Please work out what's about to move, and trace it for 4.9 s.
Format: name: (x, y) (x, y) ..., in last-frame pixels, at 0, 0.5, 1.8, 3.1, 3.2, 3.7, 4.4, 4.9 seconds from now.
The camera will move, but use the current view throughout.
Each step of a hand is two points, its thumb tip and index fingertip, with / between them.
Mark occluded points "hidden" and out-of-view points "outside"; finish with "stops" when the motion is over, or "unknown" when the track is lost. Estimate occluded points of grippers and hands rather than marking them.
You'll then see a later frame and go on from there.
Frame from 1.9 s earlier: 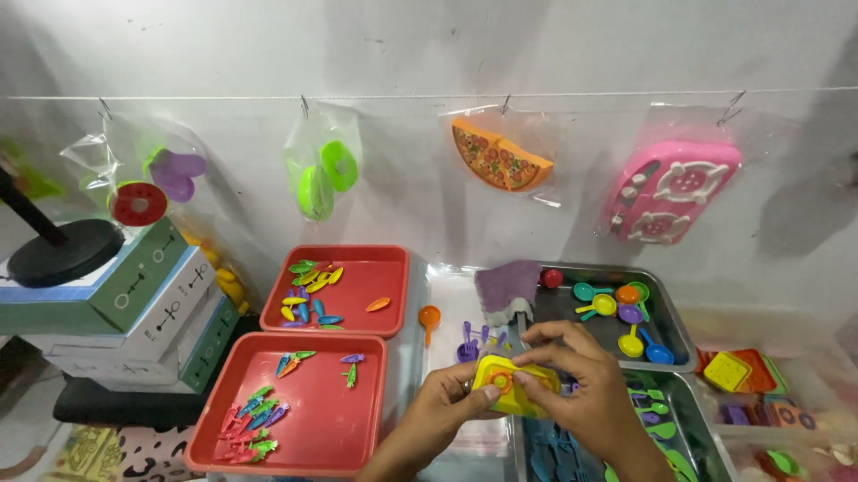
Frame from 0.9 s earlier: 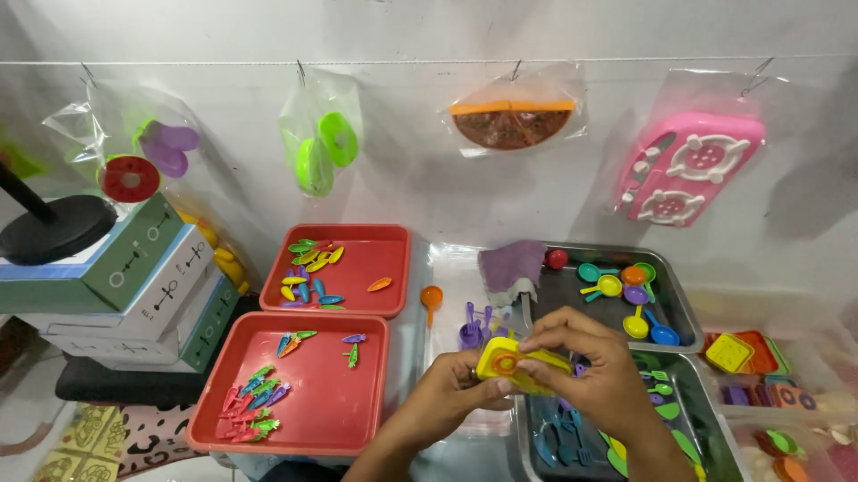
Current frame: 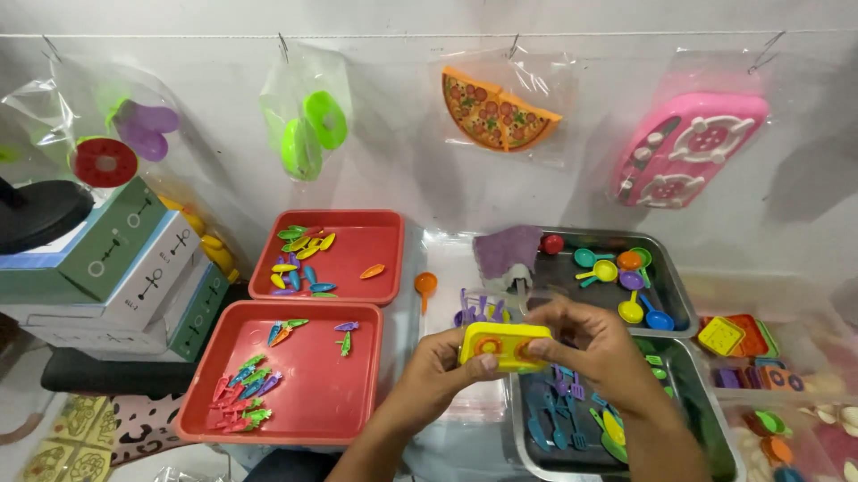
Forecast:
yellow toy stove: (505, 348) (493, 341) (496, 360) (494, 375) (493, 368) (464, 381) (462, 417) (434, 409)
clear plastic bag: (504, 335) (491, 321) (495, 346) (502, 353) (504, 353) (480, 357) (435, 349) (435, 343)
left hand: (492, 363)/(501, 350) (474, 336)/(489, 327) (480, 358)/(490, 349) (486, 362)/(493, 347) (480, 359)/(488, 347) (466, 349)/(472, 336) (417, 315)/(415, 270) (423, 300)/(428, 280)
right hand: (532, 352)/(528, 327) (520, 348)/(516, 328) (510, 383)/(498, 350) (526, 375)/(531, 369) (523, 398)/(515, 348) (494, 404)/(481, 350) (479, 393)/(469, 375) (533, 326)/(529, 304)

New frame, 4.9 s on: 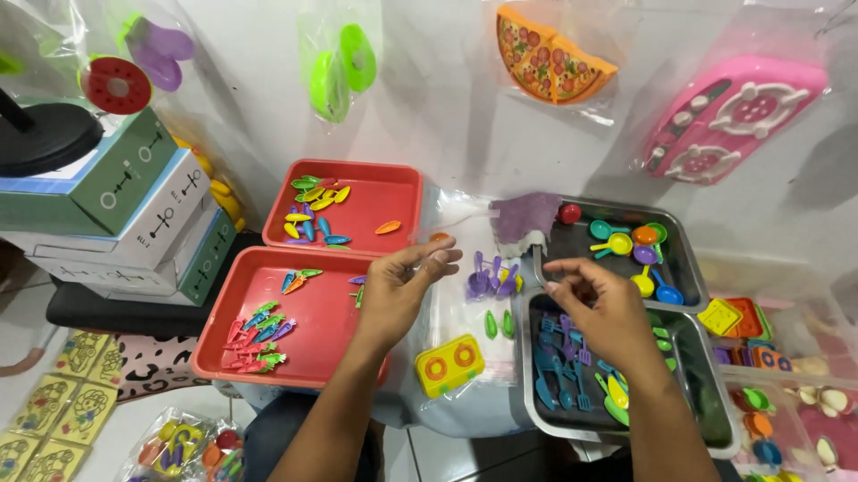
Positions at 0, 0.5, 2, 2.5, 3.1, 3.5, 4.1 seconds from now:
yellow toy stove: (449, 366) (447, 370) (449, 378) (463, 376) stops
clear plastic bag: (453, 301) (452, 315) (464, 333) (508, 338) (513, 341) (518, 338) (510, 334)
purple toy utensils: (493, 276) (491, 280) (509, 295) (583, 289) (581, 285) (566, 287) (518, 317)
left hand: (444, 257)/(450, 237) (446, 257)/(456, 241) (485, 298)/(492, 273) (508, 325)/(520, 307) (514, 341)/(525, 319) (518, 345)/(528, 314) (520, 341)/(529, 330)
right hand: (551, 293)/(548, 271) (507, 267)/(503, 258) (547, 301)/(543, 272) (610, 315)/(634, 297) (603, 310)/(628, 289) (581, 311)/(599, 283) (541, 328)/(537, 305)

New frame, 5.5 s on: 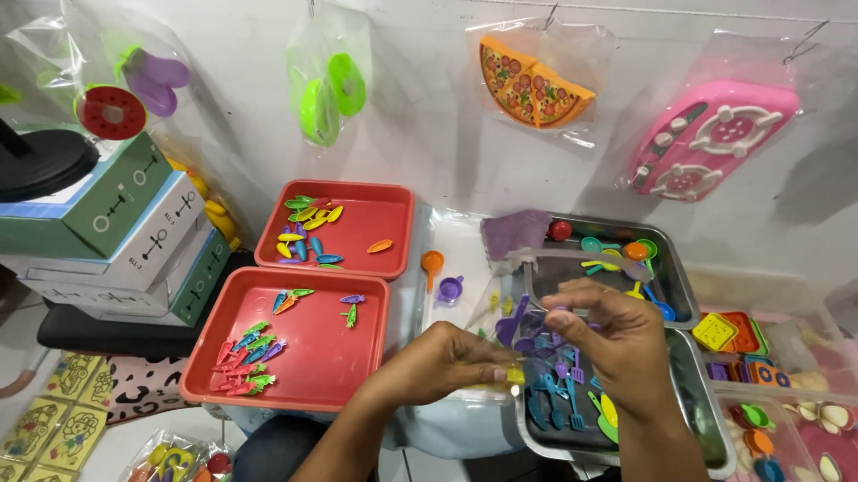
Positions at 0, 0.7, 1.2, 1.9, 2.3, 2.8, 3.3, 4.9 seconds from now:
yellow toy stove: (496, 378) (489, 377) (488, 381) (489, 366) (487, 367) (492, 376) (490, 365) (462, 291)
clear plastic bag: (536, 315) (528, 289) (520, 285) (507, 301) (509, 306) (521, 314) (516, 314) (455, 245)
purple toy utensils: (526, 328) (519, 316) (512, 323) (515, 321) (504, 314) (508, 335) (503, 328) (465, 260)
left hand: (505, 379)/(514, 365) (497, 381)/(517, 361) (493, 381)/(502, 360) (488, 382)/(490, 370) (484, 384)/(497, 360) (490, 390)/(487, 380) (486, 381)/(500, 358) (474, 322)/(464, 291)
right hand: (549, 325)/(550, 309) (538, 313)/(535, 293) (520, 339)/(515, 310) (552, 313)/(541, 276) (526, 315)/(526, 290) (534, 324)/(526, 310) (548, 309)/(541, 289) unknown

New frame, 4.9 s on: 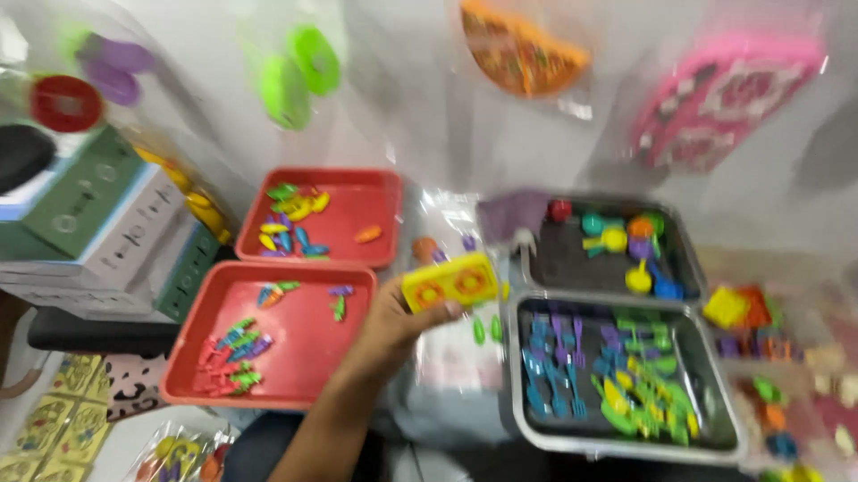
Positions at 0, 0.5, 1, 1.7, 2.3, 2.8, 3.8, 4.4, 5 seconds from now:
yellow toy stove: (450, 284) (421, 282) (454, 286) (432, 322) (377, 289) (351, 287) (389, 314) (377, 296) (363, 297)
clear plastic bag: (442, 234) (399, 204) (434, 215) (410, 219) (365, 227) (322, 217) (377, 243) (355, 229) (344, 232)
purple toy utensils: (453, 250) (418, 249) (456, 253) (431, 293) (380, 270) (353, 260) (390, 288) (373, 274) (361, 273)
green toy vegetables: (487, 329) (487, 329) (487, 329) (487, 329) (487, 329) (487, 329) (487, 329) (475, 328) (461, 338)
left hand: (463, 317)/(452, 283) (433, 304)/(418, 279) (469, 316)/(452, 280) (405, 284)/(421, 257) (353, 249)/(369, 224) (324, 241)/(337, 218) (373, 255)/(389, 235) (351, 245)/(365, 226) (337, 244)/(352, 226)

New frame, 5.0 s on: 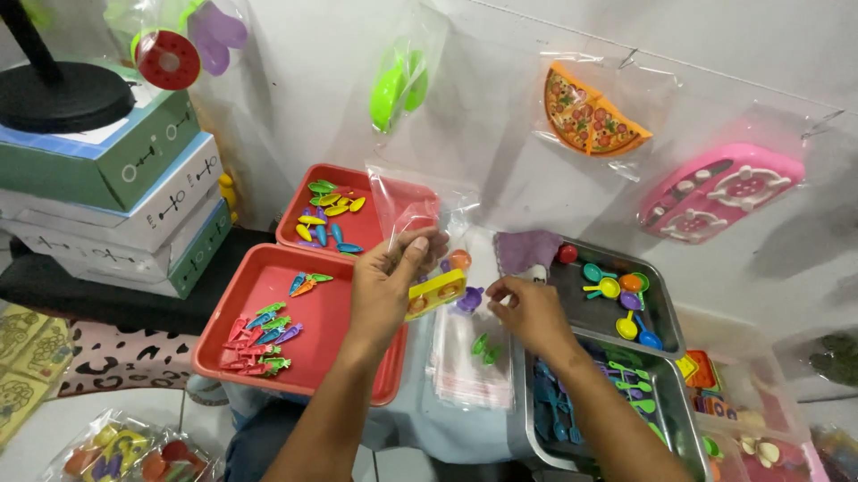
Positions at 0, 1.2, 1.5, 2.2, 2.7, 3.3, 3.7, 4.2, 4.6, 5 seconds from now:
yellow toy stove: (434, 292) (435, 293) (435, 294) (438, 297) (438, 297) (485, 338) (513, 330) (519, 385) (524, 432) (501, 412)
clear plastic bag: (426, 230) (428, 222) (428, 228) (438, 234) (437, 231) (494, 273) (525, 292) (579, 344) (531, 360) (506, 354)
purple toy utensils: (436, 270) (437, 271) (438, 272) (443, 274) (441, 273) hidden hidden hidden (531, 407) (508, 389)
green toy vegetables: (485, 349) (485, 349) (485, 349) (482, 345) (486, 324) (572, 299) (572, 317) (605, 373) (560, 325) (637, 290)
small yellow toy vegetable: hidden (502, 292) (496, 315) stops
left hand: (420, 240)/(432, 226) (425, 240)/(435, 227) (425, 241)/(436, 229) (433, 246)/(444, 233) (432, 244)/(443, 232) (492, 284)/(506, 268) (518, 293)/(525, 278) (567, 339)/(583, 318) (531, 329)/(543, 322) (523, 304)/(528, 298)
right hand: (499, 312)/(494, 300) (509, 301)/(506, 289) (511, 320)/(508, 309) (486, 344)/(482, 336) (493, 317)/(481, 303) (588, 305)/(587, 283) (588, 327)/(592, 311) (627, 399)/(639, 385) (582, 350)/(584, 341) (645, 317)/(660, 305)

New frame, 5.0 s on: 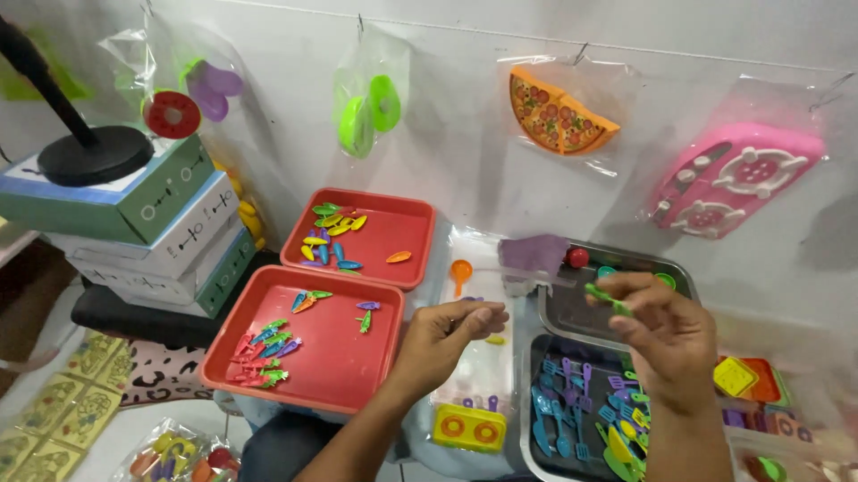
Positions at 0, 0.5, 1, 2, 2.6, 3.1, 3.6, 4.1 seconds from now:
yellow toy stove: (469, 427) (464, 429) (460, 431) (470, 420) (479, 406) (494, 391) (494, 374) (496, 376)
clear plastic bag: (476, 368) (489, 374) (492, 374) (492, 350) (507, 338) (514, 319) (519, 298) (525, 301)
green toy vegetables: (607, 299) (582, 321) (538, 336) (515, 312) (504, 331) (503, 337) (497, 327) (498, 333)
left hand: (489, 317)/(499, 311) (515, 354)/(520, 342) (519, 362)/(529, 355) (507, 373)/(517, 358) (510, 366)/(522, 357) (496, 373)/(511, 364) (491, 361)/(504, 356) (486, 385)/(501, 361)
right hand: (616, 327)/(628, 313) (581, 342)/(617, 313) (550, 352)/(547, 321) (530, 324)/(528, 310) (528, 319)/(522, 308) (521, 330)/(518, 288) (518, 324)/(512, 299) (522, 329)/(518, 318)

